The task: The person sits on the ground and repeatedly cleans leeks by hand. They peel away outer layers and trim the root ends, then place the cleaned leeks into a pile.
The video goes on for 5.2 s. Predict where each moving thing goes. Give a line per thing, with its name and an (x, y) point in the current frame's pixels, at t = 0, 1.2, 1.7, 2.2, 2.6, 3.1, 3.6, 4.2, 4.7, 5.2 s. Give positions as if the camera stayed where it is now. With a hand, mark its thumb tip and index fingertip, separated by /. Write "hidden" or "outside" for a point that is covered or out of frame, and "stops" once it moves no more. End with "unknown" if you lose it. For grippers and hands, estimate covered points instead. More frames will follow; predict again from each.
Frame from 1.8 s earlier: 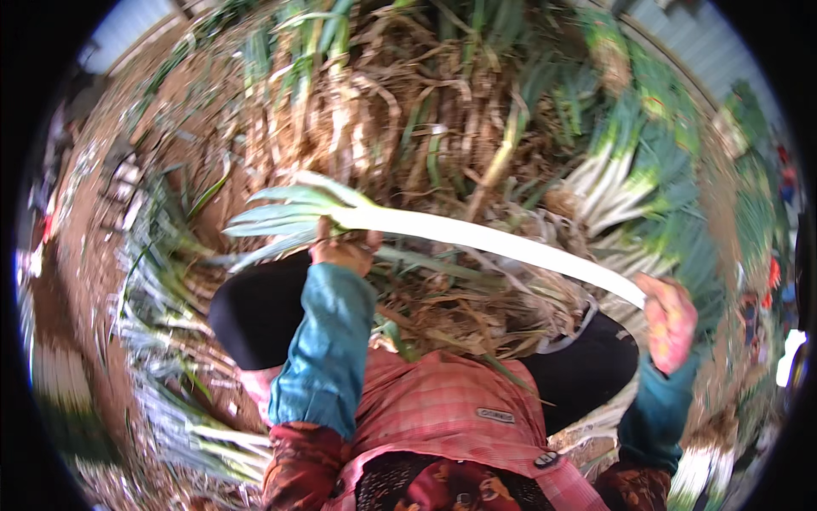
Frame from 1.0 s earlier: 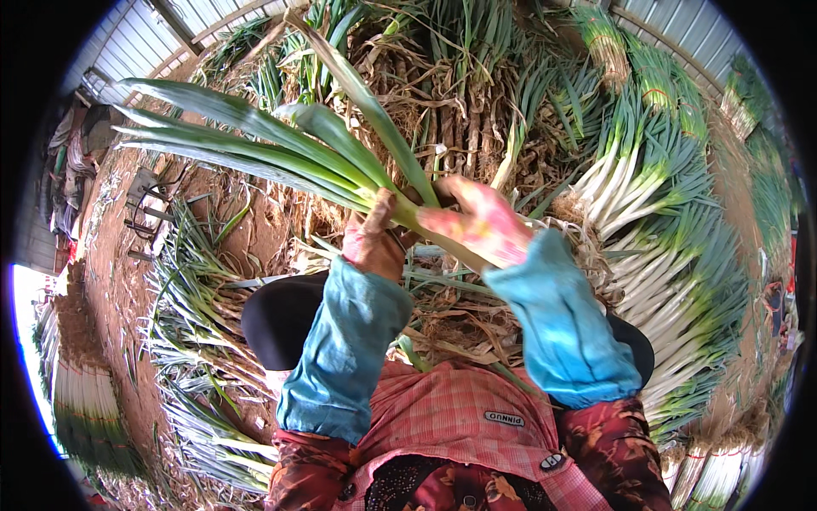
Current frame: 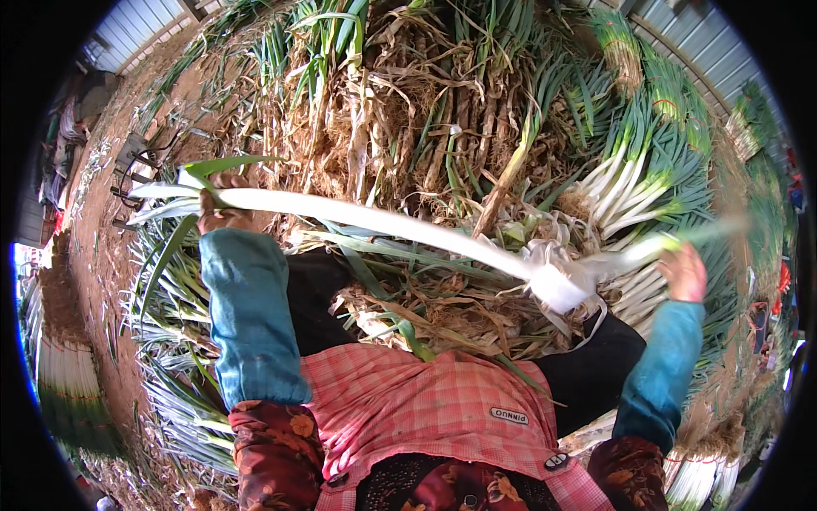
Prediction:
long white leek with green leaves: (338, 212) (505, 227) (669, 175) (639, 168) (639, 168) hidden hidden hidden hidden hidden
thick leek with green leaves: (518, 156) (518, 156) (518, 156) (518, 156) (532, 157) (404, 128) (370, 155) (289, 181) (329, 159) (348, 137)
left hand: (210, 191)/(220, 178) (357, 192)/(389, 192) (552, 173)/(551, 179) (464, 181)/(470, 192) (459, 174)/(466, 185) (377, 106)/(408, 109) (352, 131)/(372, 116) (206, 157)/(232, 139) (279, 132)/(313, 121) (360, 174)/(386, 172)
right hand: (687, 255)/(679, 246) (578, 281)/(585, 266) (614, 259)/(618, 268) (539, 163)/(540, 165) (524, 160)/(538, 156) (399, 186)/(421, 142) (388, 131)/(384, 120) (528, 270)/(526, 255) (478, 294)/(477, 270) (487, 279)/(479, 262)

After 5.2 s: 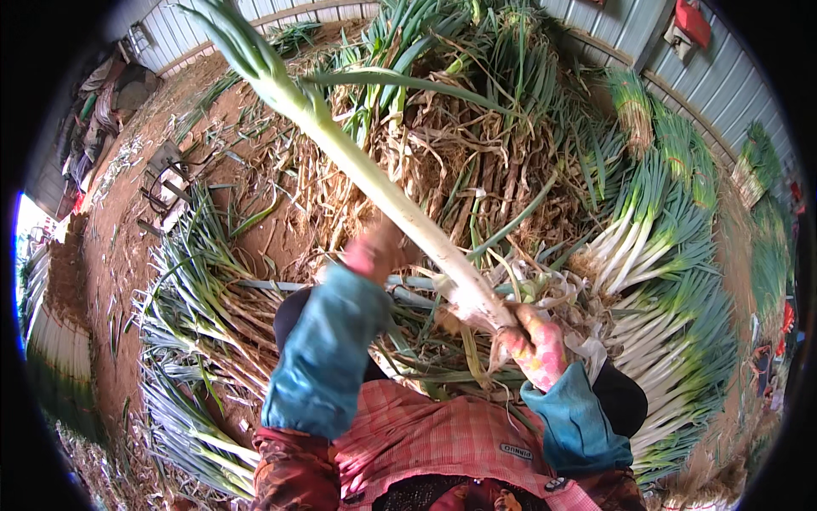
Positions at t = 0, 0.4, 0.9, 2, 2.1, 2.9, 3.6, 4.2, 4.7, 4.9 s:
thick leek with green leaves: (380, 192) (369, 242) (310, 279) (362, 221) (364, 223) (359, 235) (348, 234) (339, 240) (348, 243) (344, 266)
left hand: (390, 227)/(411, 227) (323, 180)/(367, 176) (183, 206)/(193, 204) (307, 185)/(338, 169) (306, 187)/(339, 169) (306, 204)/(338, 175) (288, 199)/(315, 173) (272, 221)/(303, 175) (294, 195)/(330, 174) (236, 197)/(261, 183)
right hand: (496, 327)/(489, 313) (415, 325)/(413, 309) (570, 369)/(550, 380) (434, 253)/(428, 252) (439, 255)/(430, 256) (434, 261)/(432, 255) (426, 276)/(426, 263) (420, 270)/(421, 264) (391, 283)/(399, 264) (469, 347)/(473, 326)

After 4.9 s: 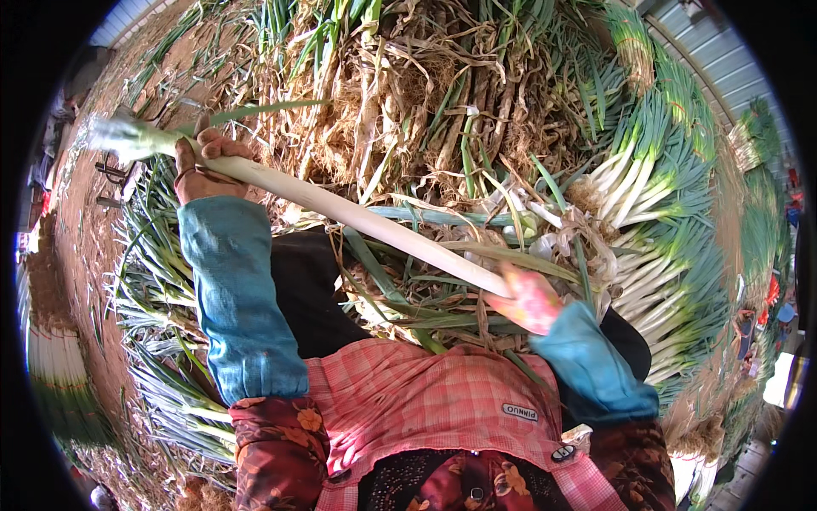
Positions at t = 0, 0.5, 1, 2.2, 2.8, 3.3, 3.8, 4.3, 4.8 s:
thick leek with green leaves: (319, 202) (316, 240) (282, 177) (638, 169) (638, 169) hidden hidden hidden hidden
thin leek with brown skin: hidden hidden hidden hidden hidden (567, 139) (596, 129) (625, 122) (531, 185)
curved leek with green leaves: hidden hidden hidden hidden hidden hidden (609, 118) (633, 119) (542, 204)
left hand: (177, 147)/(205, 123) (193, 167)/(206, 164) (178, 190)/(190, 186) (469, 166)/(466, 178) (479, 196)/(478, 202) (467, 200)/(469, 205) (464, 205)/(467, 208) (454, 191)/(455, 193) (516, 235)/(512, 230)
right hand: (471, 296)/(474, 270) (546, 342)/(525, 363) (636, 303)/(641, 295) (587, 166)/(590, 167) (542, 131)/(552, 145) (569, 130)/(569, 134) (592, 120)/(593, 126) (615, 87)/(613, 93) (533, 207)/(535, 201)

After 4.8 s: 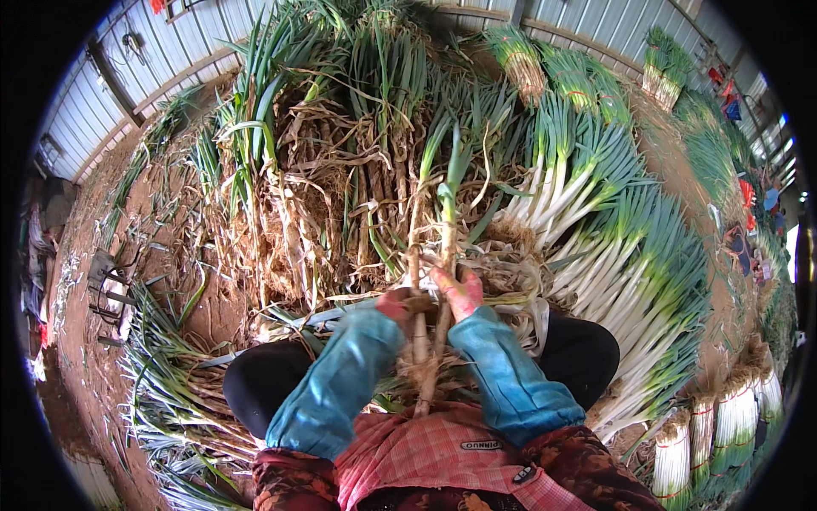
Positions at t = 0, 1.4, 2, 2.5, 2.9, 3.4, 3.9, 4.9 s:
thin leek with brown skin: (415, 255) (326, 342) (246, 350) (217, 402) (159, 429) (183, 403) hidden hidden
curved leek with green leaves: (448, 262) (425, 359) (425, 359) (425, 359) (425, 359) (430, 303) (317, 225) (235, 291)
left hand: (425, 299)/(425, 295) (307, 373)/(344, 358) (253, 383)/(294, 359) (194, 458)/(213, 447) (139, 412)/(140, 407) (200, 376)/(198, 370) (298, 234)/(321, 225) (199, 276)/(217, 249)
right hand: (434, 270)/(439, 262) (398, 244)/(381, 251) (316, 235)/(311, 236) (516, 192)/(524, 183) (473, 265)/(477, 251) (447, 273)/(456, 265) (376, 258)/(377, 221) (352, 357)/(353, 342)

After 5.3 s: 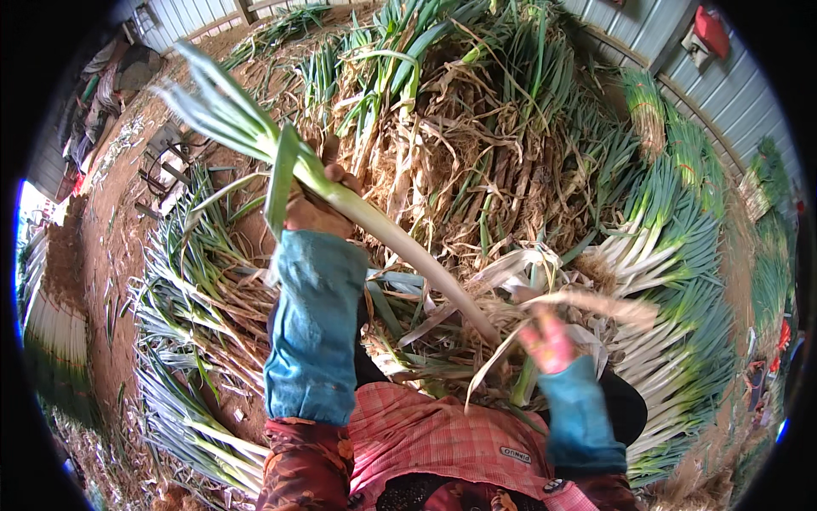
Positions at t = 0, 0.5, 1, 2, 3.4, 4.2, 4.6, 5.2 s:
curved leek with green leaves: (364, 215) (471, 164) (417, 233) (367, 226) (466, 226) (430, 266) (381, 241) (402, 254)
left hand: (287, 161)/(310, 148) (517, 306)/(521, 310) (327, 163)/(363, 152) (294, 158)/(326, 144) (454, 204)/(456, 177) (384, 242)/(456, 217) (265, 183)/(326, 165) (282, 166)/(323, 143)
right hand: (546, 301)/(528, 296) (555, 319)/(561, 289) (536, 329)/(523, 329) (550, 323)/(536, 338) (450, 238)/(461, 197) (525, 281)/(507, 271) (586, 327)/(570, 316) (567, 275)/(549, 276)

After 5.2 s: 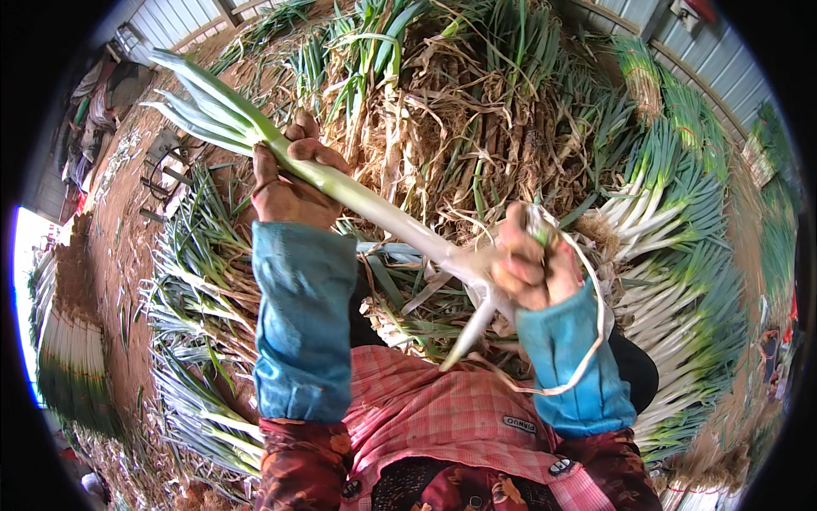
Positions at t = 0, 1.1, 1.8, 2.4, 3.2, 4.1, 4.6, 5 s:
curved leek with green leaves: (364, 204) (380, 236) (356, 220) (428, 238) (495, 249) (670, 203) stops
unpeeled leeks with dry brown skin: hidden hidden hidden hidden hidden (573, 147) (565, 167) (576, 151)
left hand: (259, 148)/(294, 123) (312, 171)/(321, 175) (294, 177)/(301, 185) (456, 252)/(463, 258) (378, 196)/(415, 196) (487, 227)/(485, 233) (489, 260)/(492, 247) (487, 252)/(483, 248)
right hand: (543, 219)/(522, 220) (490, 308)/(463, 314) (611, 341)/(615, 318) (524, 304)/(527, 273) (639, 313)/(647, 298) (573, 181)/(573, 183) (557, 166)/(563, 172) (569, 157)/(564, 159)

